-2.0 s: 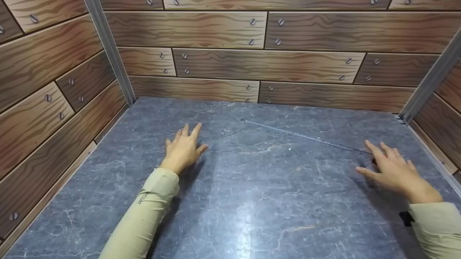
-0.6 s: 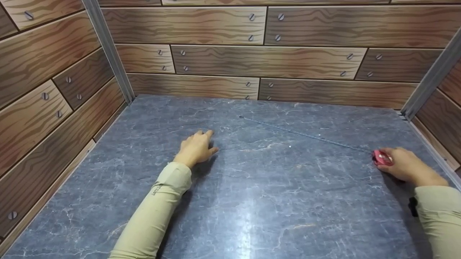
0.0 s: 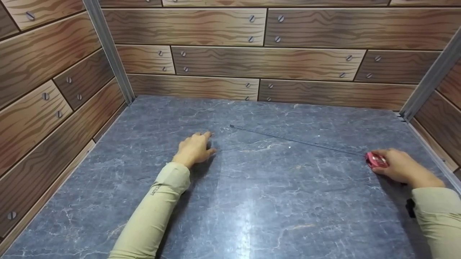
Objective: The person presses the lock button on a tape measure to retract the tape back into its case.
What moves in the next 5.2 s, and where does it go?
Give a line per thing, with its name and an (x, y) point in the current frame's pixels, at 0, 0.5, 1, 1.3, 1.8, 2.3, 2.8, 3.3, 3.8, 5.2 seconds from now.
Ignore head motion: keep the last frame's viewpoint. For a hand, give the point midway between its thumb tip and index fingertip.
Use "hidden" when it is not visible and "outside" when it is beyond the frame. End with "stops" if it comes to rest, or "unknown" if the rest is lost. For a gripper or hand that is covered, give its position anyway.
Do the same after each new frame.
red tape measure: (376, 160) (365, 161) (353, 162) (349, 165) (349, 171) (352, 173) (355, 169) stops
left hand: (221, 146) (220, 147) (216, 152) (211, 154) (200, 158) (194, 159) (185, 148) (183, 142) stops
right hand: (376, 163) (364, 163) (352, 165) (350, 169) (345, 173) (346, 178) (348, 177) stops

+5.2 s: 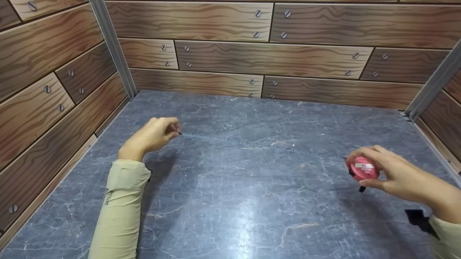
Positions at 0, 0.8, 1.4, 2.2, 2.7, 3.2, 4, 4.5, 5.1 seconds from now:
red tape measure: (364, 168) (359, 169) (358, 169) (356, 169) (356, 169) (355, 169) (354, 170) stops
left hand: (187, 138) (190, 141) (191, 141) (195, 143) (197, 144) (197, 145) (201, 148) stops

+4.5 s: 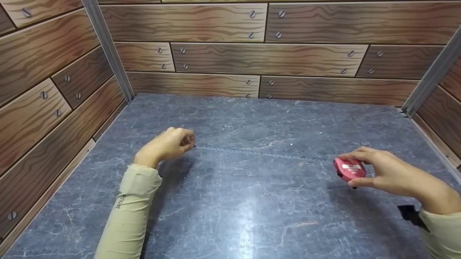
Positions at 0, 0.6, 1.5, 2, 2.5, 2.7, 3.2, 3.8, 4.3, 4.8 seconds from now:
left hand: (200, 150) (202, 151) (206, 153) (208, 153) (210, 153) stops

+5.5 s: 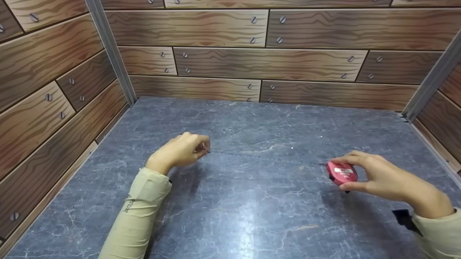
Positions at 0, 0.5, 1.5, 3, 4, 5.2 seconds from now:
red tape measure: (342, 173) (340, 174) (336, 176) (333, 176) (331, 177) (329, 178)
left hand: (214, 156) (215, 157) (217, 158) (220, 161) (223, 162) (227, 165)
right hand: (338, 177) (337, 177) (333, 179) (329, 181) (327, 181) (326, 182)

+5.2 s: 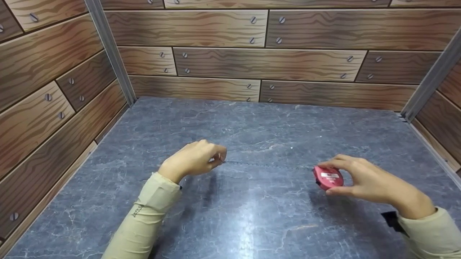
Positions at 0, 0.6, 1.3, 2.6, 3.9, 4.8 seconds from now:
red tape measure: (328, 178) (327, 178) (325, 180) (318, 184) (313, 187) (308, 190)
left hand: (226, 165) (228, 166) (232, 168) (237, 173) (242, 176) (247, 181)
right hand: (325, 182) (322, 183) (322, 184) (314, 188) (310, 190) (305, 193)

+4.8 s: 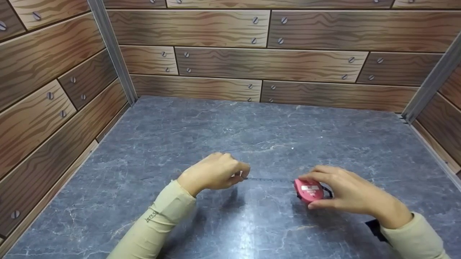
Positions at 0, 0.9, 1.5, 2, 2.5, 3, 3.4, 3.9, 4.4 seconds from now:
red tape measure: (309, 191) (304, 193) (301, 196) (298, 197) (296, 200) stops
left hand: (248, 181) (252, 184) (254, 186) (256, 188) (259, 190) (261, 193) (264, 194) stops
right hand: (306, 193) (302, 196) (300, 200) (297, 202) (296, 204) stops

